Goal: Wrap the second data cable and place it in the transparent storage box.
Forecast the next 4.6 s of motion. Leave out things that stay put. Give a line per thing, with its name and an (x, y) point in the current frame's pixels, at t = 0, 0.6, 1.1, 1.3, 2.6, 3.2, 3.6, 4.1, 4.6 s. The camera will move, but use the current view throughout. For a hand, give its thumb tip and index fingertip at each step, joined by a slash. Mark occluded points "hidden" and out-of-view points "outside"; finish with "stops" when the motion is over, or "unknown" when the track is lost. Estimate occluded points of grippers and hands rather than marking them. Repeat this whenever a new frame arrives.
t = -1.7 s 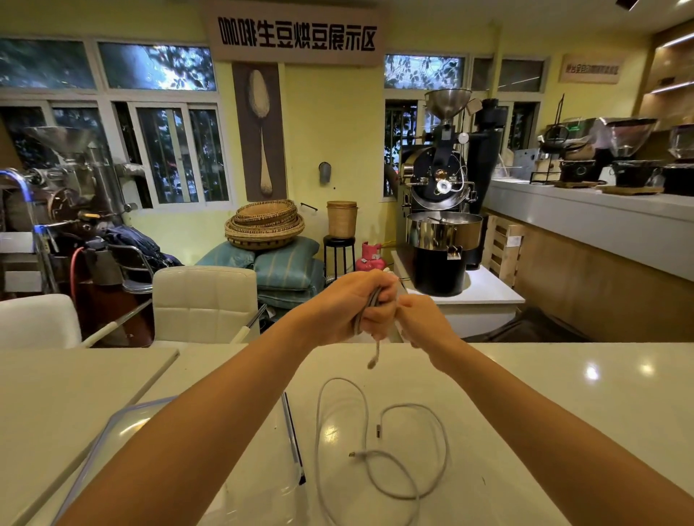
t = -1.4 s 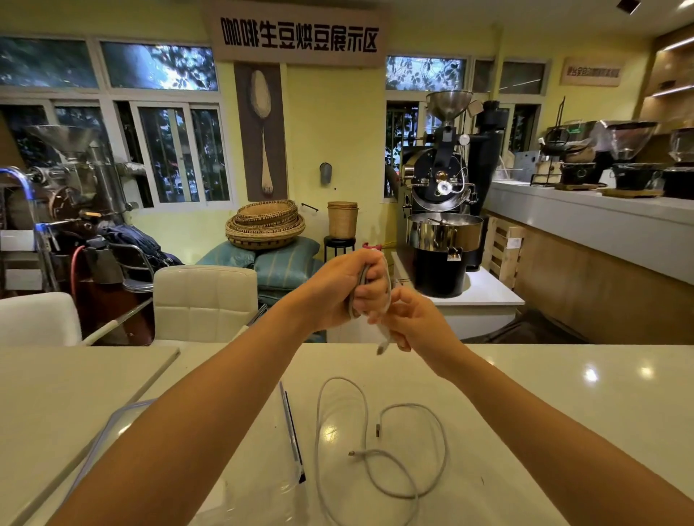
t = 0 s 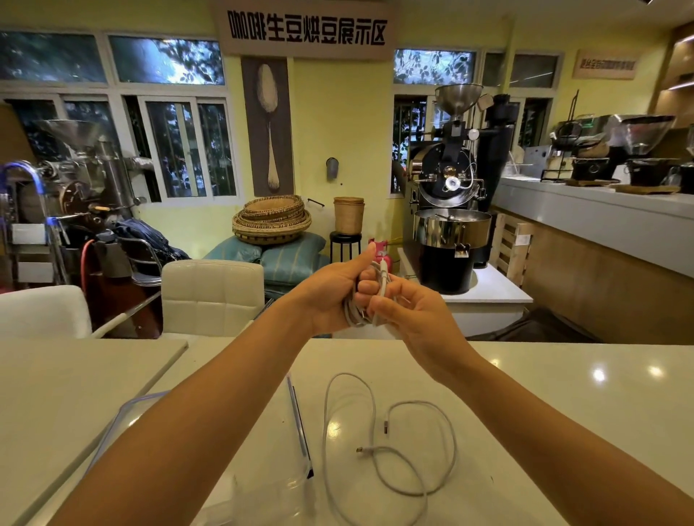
white data cable: (367, 299) (373, 301) (373, 300) (373, 293) (372, 293) (344, 306) (315, 316) (269, 347) (262, 389)
left hand: (373, 245)/(366, 279) (379, 250)/(383, 289) (367, 263)/(371, 298) (360, 256)/(368, 288) (356, 254)/(359, 274) (334, 277)/(349, 290) (301, 293)/(313, 310) (260, 332)/(262, 341) (255, 379)/(254, 383)
right hand: (368, 301)/(365, 308) (370, 291)/(367, 305) (369, 290)/(367, 307) (376, 280)/(358, 292) (352, 302)/(347, 287) (329, 312)/(339, 283) (315, 310)/(335, 283) (286, 341)/(282, 331) (266, 401)/(280, 375)

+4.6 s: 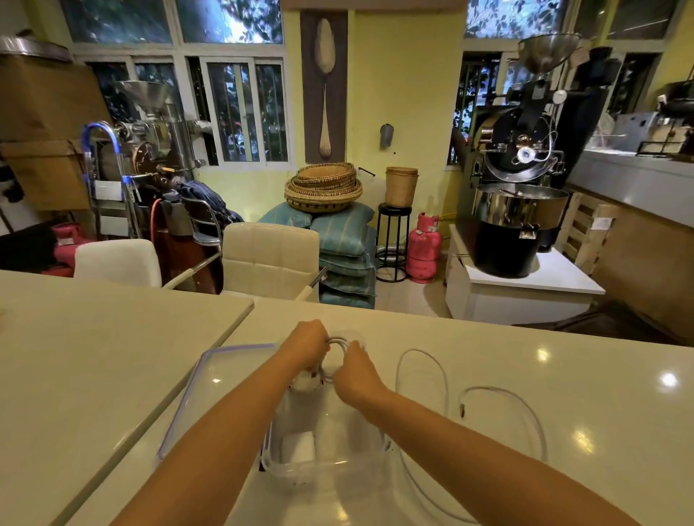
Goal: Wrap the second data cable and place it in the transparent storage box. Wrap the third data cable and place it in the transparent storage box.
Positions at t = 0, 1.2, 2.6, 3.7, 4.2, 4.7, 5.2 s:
white data cable: (335, 356) (359, 368) hidden (405, 378) stops
white data cable: (461, 418) (461, 418) (461, 418) (490, 428) (582, 355) (609, 332) (601, 372)
left hand: (327, 345)/(323, 348) (341, 349)/(341, 352) (358, 325)/(362, 325) (468, 375)/(465, 366) (536, 253)/(563, 265) (638, 225)/(682, 217) (519, 213)/(538, 217)
right hand: (340, 368)/(351, 343) (324, 407)/(367, 365) (345, 362)/(360, 334) (537, 388)/(522, 382) (583, 249)/(581, 254) (550, 231)/(532, 215) (515, 289)/(493, 296)

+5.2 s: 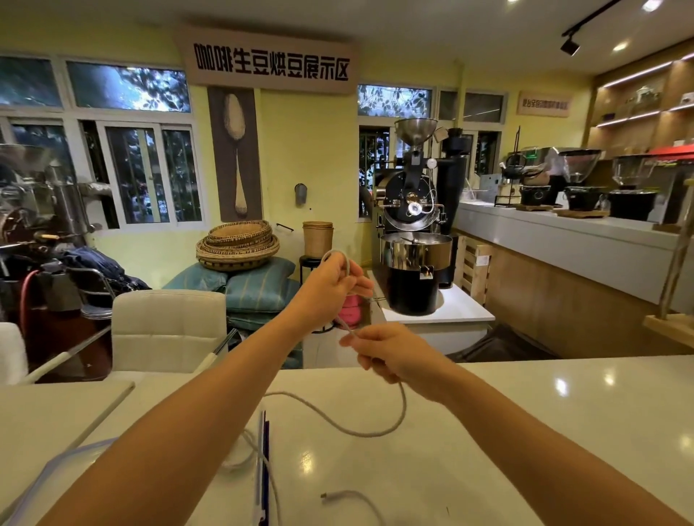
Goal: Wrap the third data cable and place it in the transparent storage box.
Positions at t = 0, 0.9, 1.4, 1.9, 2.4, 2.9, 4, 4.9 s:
white data cable: (390, 407) (404, 352) (362, 370) (339, 302) (361, 297) (365, 293) (344, 288) (360, 293)
left hand: (351, 273)/(359, 277) (386, 287)/(400, 313) (358, 224)/(371, 242) (335, 255)/(338, 272) (372, 289)/(380, 312) (379, 248)/(385, 260) (354, 291)/(350, 310) (368, 246)/(378, 265)
right hand: (349, 340)/(337, 348) (393, 270)/(392, 275) (324, 312)/(317, 327) (340, 304)/(345, 314) (369, 270)/(374, 267) (347, 272)/(348, 288) (361, 274)/(369, 272) (339, 272)/(340, 290)

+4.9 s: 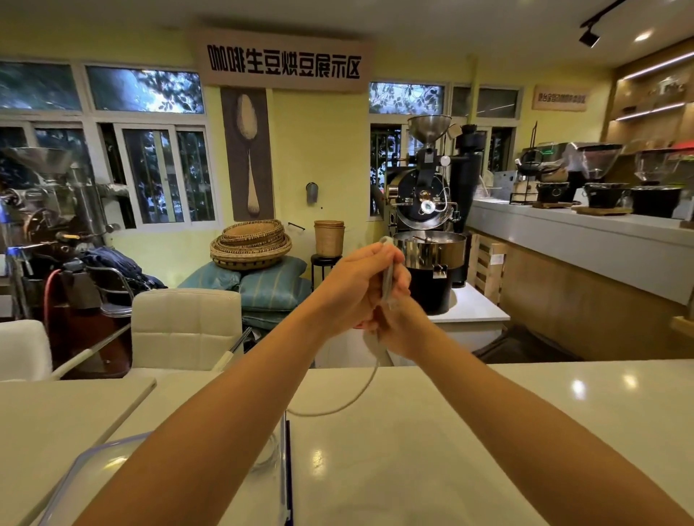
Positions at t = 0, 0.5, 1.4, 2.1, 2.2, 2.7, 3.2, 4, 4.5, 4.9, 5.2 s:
white data cable: (387, 295) (347, 271) (380, 290) (361, 276) (361, 280) (356, 291) (359, 311) (366, 306) (371, 317) (355, 307) (357, 309)
left hand: (393, 247)/(405, 267) (364, 267)/(361, 280) (394, 263)/(397, 293) (373, 256)/(378, 272) (373, 262)/(374, 277) (365, 272)/(363, 288) (364, 286)/(381, 309) (367, 293)/(391, 290) (374, 301)/(389, 303) (347, 292)/(362, 292) (349, 296)/(362, 296)
right hand: (362, 273)/(363, 291) (349, 324)/(345, 341) (398, 258)/(386, 264) (341, 325)/(335, 328) (342, 330)/(336, 332) (363, 309)/(352, 303) (370, 286)/(367, 298) (365, 282)/(372, 283) (369, 287)/(370, 292) (370, 293)/(373, 298) (362, 314)/(356, 308)

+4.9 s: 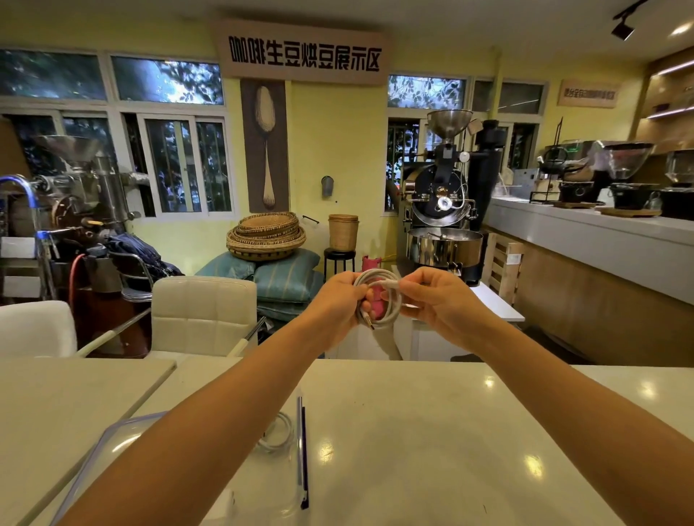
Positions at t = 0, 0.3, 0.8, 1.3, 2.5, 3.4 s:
white data cable: (377, 297) (378, 300) (378, 305) (354, 314) (266, 470) (263, 491)
left hand: (368, 283)/(384, 283) (370, 287)/(384, 287) (373, 290)/(383, 282) (354, 289)/(366, 292) (250, 465)/(247, 459) (238, 416)/(240, 413)
right hand: (392, 285)/(395, 290) (383, 306)/(377, 299) (372, 294)/(394, 289) (360, 297)/(355, 301) (276, 426)/(278, 420) (266, 413)/(271, 402)

